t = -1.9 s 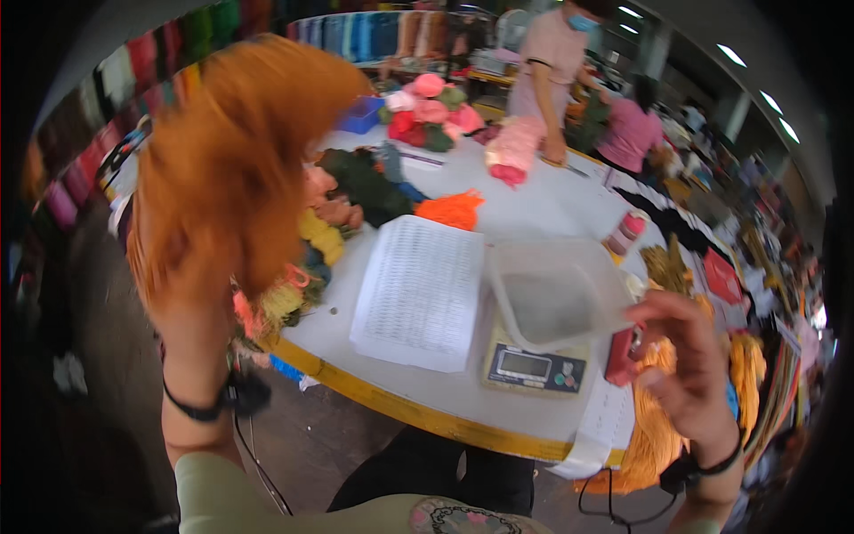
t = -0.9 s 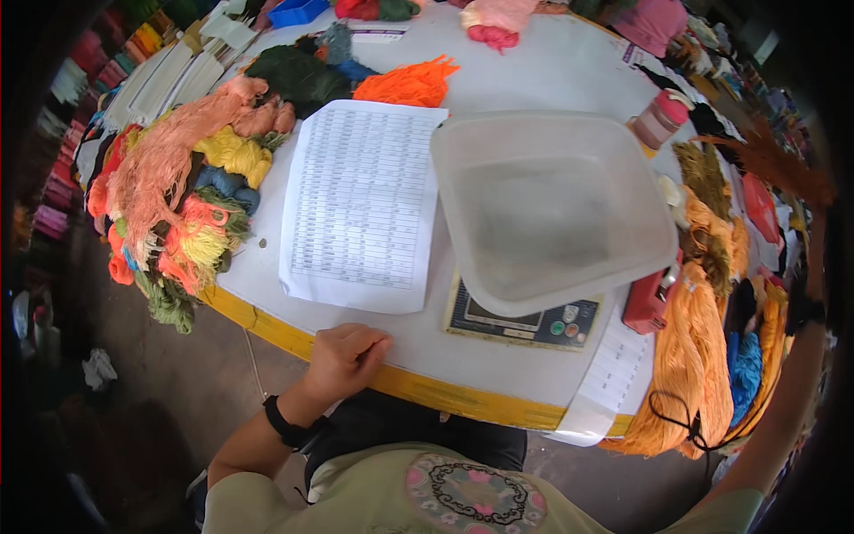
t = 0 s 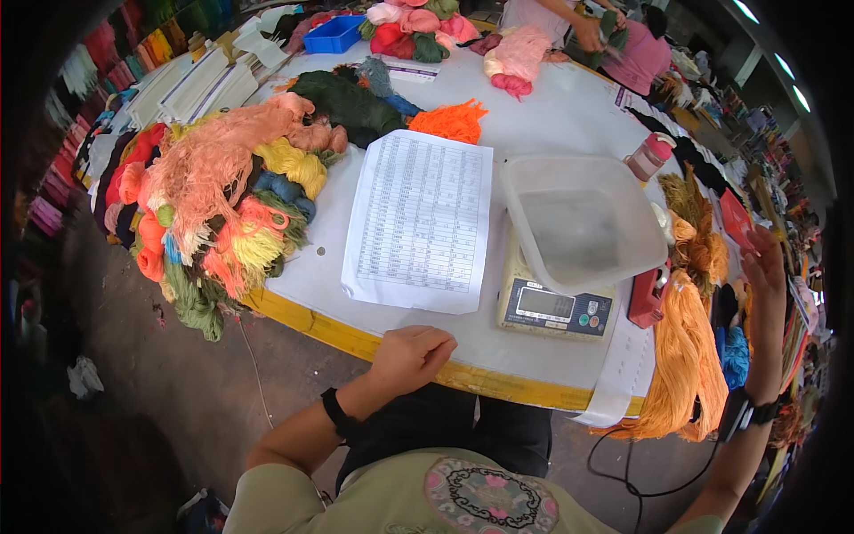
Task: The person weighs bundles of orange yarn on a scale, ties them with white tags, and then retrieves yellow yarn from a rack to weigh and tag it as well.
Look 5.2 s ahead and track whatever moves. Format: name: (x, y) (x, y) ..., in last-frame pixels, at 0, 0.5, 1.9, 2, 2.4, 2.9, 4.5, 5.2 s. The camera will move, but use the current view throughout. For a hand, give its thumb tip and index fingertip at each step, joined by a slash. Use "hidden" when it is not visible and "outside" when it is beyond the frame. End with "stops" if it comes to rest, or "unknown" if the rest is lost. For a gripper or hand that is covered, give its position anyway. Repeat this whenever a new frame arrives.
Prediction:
salmon-pink yarn skein: (207, 167) (207, 167) (404, 293) (492, 300) hidden (750, 207) (710, 245) (710, 245)
small yellow yarn skein: (292, 164) (292, 164) (292, 164) (292, 164) (292, 164) (292, 164) (62, 233) (414, 399)
left hand: (451, 345)/(447, 343) (313, 171)/(315, 163) (362, 414)/(341, 389) (447, 444)/(463, 428) (431, 339)/(440, 329) (416, 336)/(424, 331) (42, 256)/(39, 222) (417, 401)/(414, 360)
right hand: (748, 255)/(753, 228) (621, 420)/(625, 382) (386, 451)/(365, 367) (514, 441)/(496, 350) (821, 319)/(812, 284) (744, 209)/(753, 180) (521, 446)/(530, 395) (435, 409)/(433, 373)

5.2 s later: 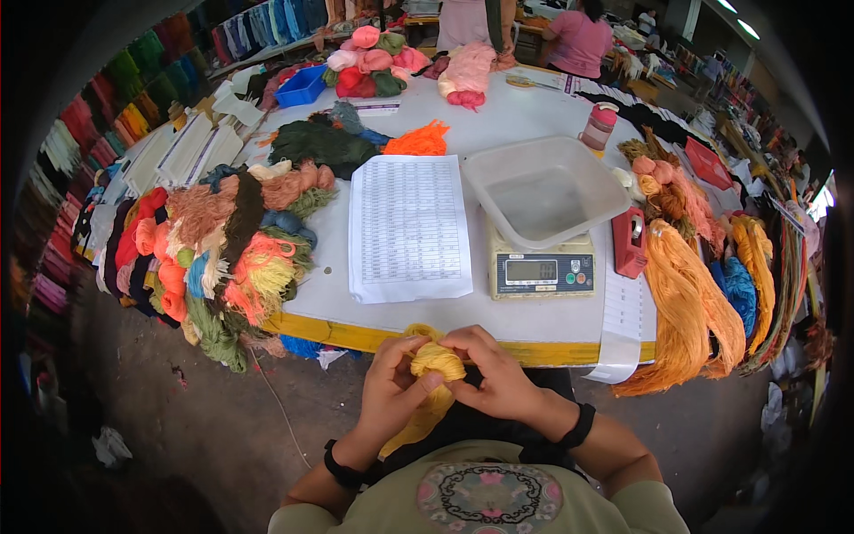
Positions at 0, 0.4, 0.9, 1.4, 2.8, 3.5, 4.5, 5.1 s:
small yellow yarn skein: (431, 371) (445, 392) (435, 377) (414, 385) (377, 365) (161, 488) (68, 401) hidden
left hand: (435, 376)/(425, 339) (446, 395)/(441, 367) (436, 378)/(430, 365) (367, 396)/(375, 387) (371, 371)/(377, 392) (142, 500)/(154, 508) unknown
right hand: (452, 381)/(443, 344) (471, 375)/(460, 357) (468, 371)/(452, 351) (453, 386)/(450, 370) (508, 360)/(482, 358) unknown

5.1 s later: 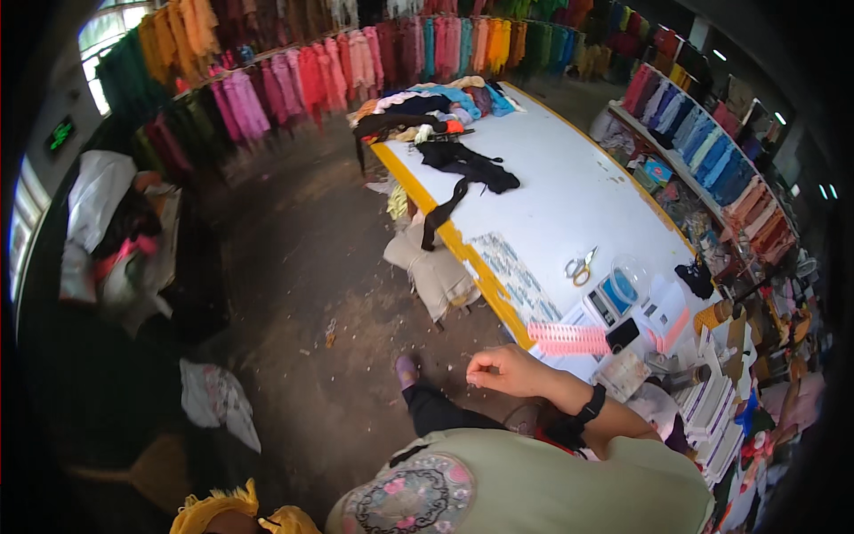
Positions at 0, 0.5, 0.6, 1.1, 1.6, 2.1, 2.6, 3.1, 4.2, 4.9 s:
small yellow yarn skein: (227, 510) (188, 151) (182, 140) (254, 59) (325, 24) (396, 53) (489, 20) (552, 33) (605, 44) (610, 46)
right hand: (469, 380)/(471, 377) (304, 178)/(308, 179) (299, 164)/(303, 166) (315, 106)/(317, 108) (350, 75)/(351, 77) (415, 64)/(416, 67) (488, 24)/(491, 26) (556, 36)/(557, 36) (609, 46)/(609, 47) (614, 48)/(613, 49)

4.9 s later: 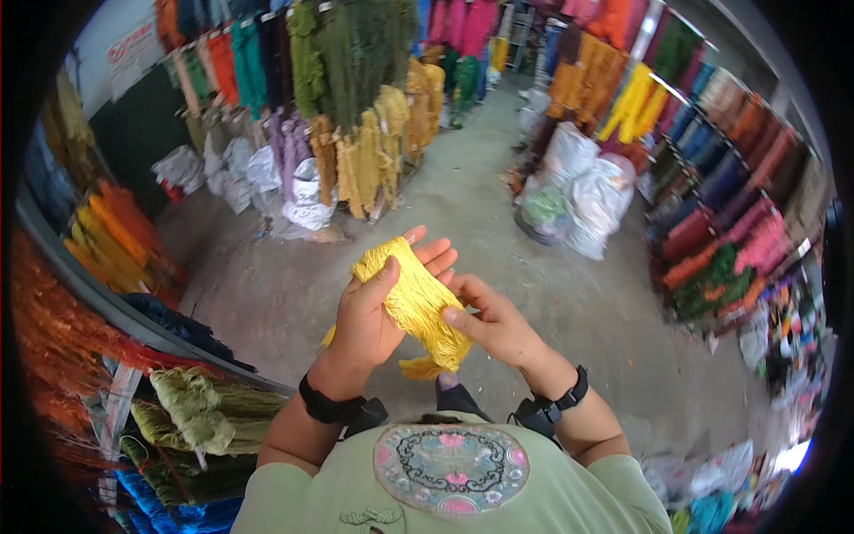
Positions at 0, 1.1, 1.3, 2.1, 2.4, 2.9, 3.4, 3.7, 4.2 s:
small yellow yarn skein: (411, 296) (128, 230) (101, 279) hidden hidden hidden hidden hidden hidden
left hand: (395, 259)/(419, 233) (105, 218)/(111, 210) (79, 284)/(82, 277) unknown
right hand: (452, 307)/(447, 295) (166, 203)/(170, 207) (134, 240)/(139, 244) (66, 374)/(71, 377) unknown

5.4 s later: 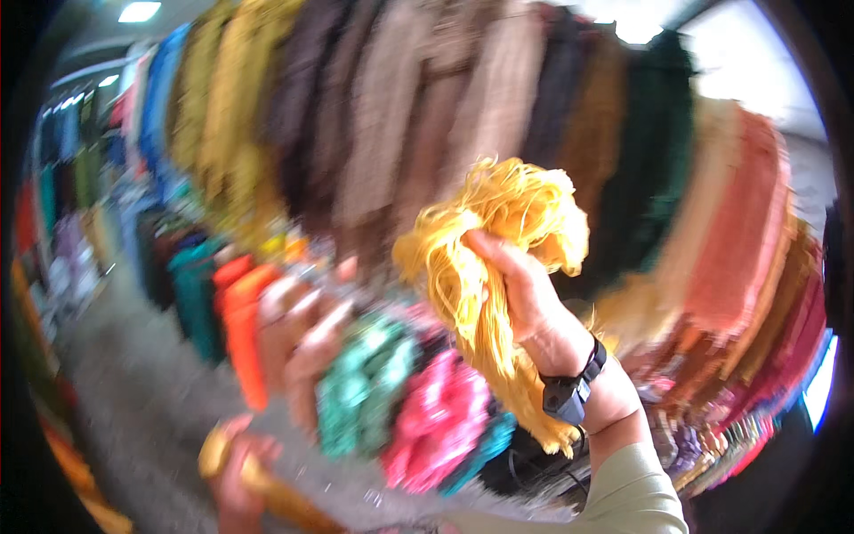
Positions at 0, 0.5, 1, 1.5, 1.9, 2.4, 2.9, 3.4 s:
small yellow yarn skein: (247, 470) (83, 371) (41, 322) (45, 258) (61, 222) (90, 196) (126, 170) (170, 159)
knotted yellow yarn skein: (494, 247) (131, 318) (61, 299) (78, 242) (78, 218) (105, 196) (141, 175) (182, 168)
left hand: (239, 434)/(247, 418) (90, 358)/(100, 349) (51, 310)/(51, 312) (52, 252)/(53, 254) (66, 219)/(67, 221) (96, 194)/(97, 194) (130, 169)/(131, 171) (173, 159)/(174, 160)
right hand: (479, 230)/(458, 230) (115, 309)/(116, 315) (53, 295)/(54, 293) (71, 227)/(72, 228) (73, 214)/(74, 214) (99, 189)/(101, 190) (134, 170)/(137, 168) (174, 163)/(179, 162)

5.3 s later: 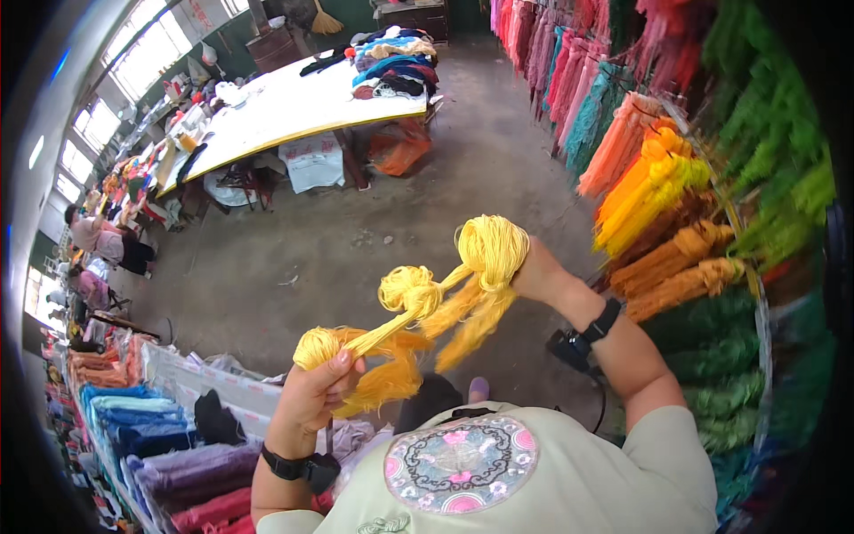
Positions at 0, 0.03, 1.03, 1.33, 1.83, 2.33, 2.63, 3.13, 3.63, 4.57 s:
small yellow yarn skein: (322, 350) (323, 328) (364, 21) (422, 9) outside outside outside outside outside (255, 25)
knotted yellow yarn skein: (480, 260) (482, 243) outside outside outside outside outside outside outside (260, 24)
left hand: (344, 349)/(358, 367) (344, 329)/(358, 347) (377, 16)/(381, 19) outside outside outside outside outside outside (257, 24)/(255, 25)
right hand: (486, 271)/(478, 245) (488, 252)/(480, 228) outside outside outside outside outside outside outside (260, 23)/(257, 25)

